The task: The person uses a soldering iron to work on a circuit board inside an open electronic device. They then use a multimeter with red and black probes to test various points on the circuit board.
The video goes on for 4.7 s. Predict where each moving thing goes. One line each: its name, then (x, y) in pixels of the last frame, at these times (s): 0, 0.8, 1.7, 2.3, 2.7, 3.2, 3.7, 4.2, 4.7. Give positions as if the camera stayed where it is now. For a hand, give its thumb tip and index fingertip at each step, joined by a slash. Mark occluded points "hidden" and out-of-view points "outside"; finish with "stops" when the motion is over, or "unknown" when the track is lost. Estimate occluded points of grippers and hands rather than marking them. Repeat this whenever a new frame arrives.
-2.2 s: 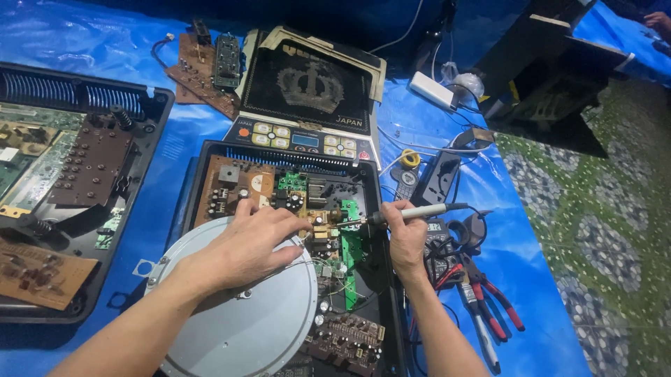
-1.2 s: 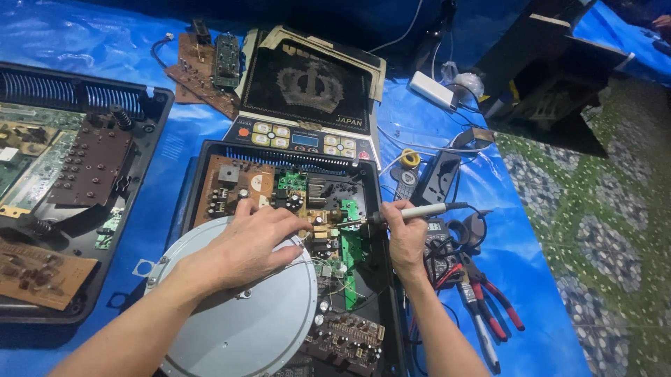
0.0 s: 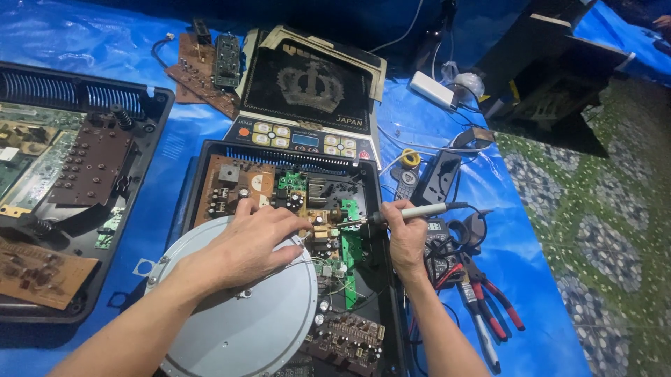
right hand: (384, 203)/(383, 217) (383, 203)/(384, 217) (386, 202)/(382, 214) (376, 200)/(377, 210) (376, 211)/(379, 208) stops

